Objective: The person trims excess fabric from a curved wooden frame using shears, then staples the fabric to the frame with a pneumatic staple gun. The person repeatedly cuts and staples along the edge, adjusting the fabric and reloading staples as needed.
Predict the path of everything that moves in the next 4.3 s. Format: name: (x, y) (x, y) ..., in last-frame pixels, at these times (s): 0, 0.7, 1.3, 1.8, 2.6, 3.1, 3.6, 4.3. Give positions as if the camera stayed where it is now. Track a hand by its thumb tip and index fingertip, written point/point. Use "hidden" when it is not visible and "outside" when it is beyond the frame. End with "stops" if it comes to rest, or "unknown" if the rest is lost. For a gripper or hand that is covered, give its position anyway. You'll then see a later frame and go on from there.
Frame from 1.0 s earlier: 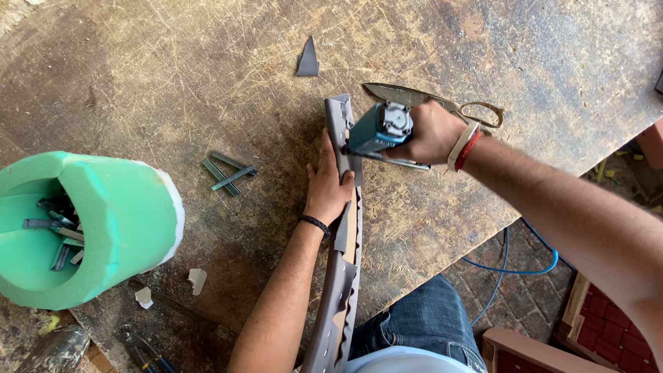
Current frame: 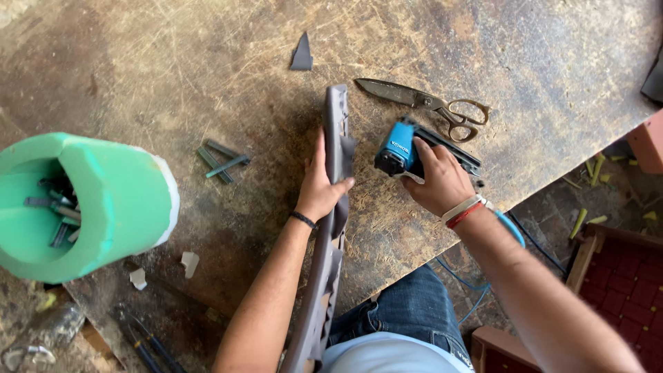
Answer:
curved wooden frame covered in gray fabric: (327, 236) (332, 232) (327, 233) (331, 233) (327, 251) (326, 247) (270, 176) (277, 164)
blue pneumatic staple gun: (416, 153) (414, 145) (414, 145) (408, 132) (365, 193) (391, 176) (413, 156) (420, 161)
left hand: (357, 180)/(322, 129) (337, 178)/(315, 150) (326, 194)/(291, 163) (329, 190)/(291, 159) (351, 250)/(300, 170) (351, 266)/(307, 202) (303, 217)/(250, 183) (298, 285)/(219, 271)
right hand: (404, 181)/(417, 139) (345, 146)/(333, 157) (320, 155)/(326, 160) (419, 162)/(428, 129) (380, 214)/(382, 199) (402, 195)/(397, 165) (416, 190)/(411, 170) (410, 103)/(393, 41)

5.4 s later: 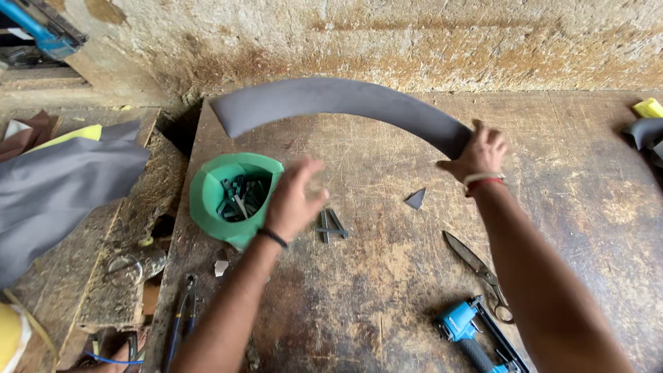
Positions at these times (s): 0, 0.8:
curved wooden frame covered in gray fabric: (344, 96) (369, 133)
blue pneumatic staple gun: (474, 334) (495, 347)
left hand: (328, 191)/(320, 165) (448, 332)/(443, 312)
right hand: (440, 168)/(473, 135) outside/(480, 349)

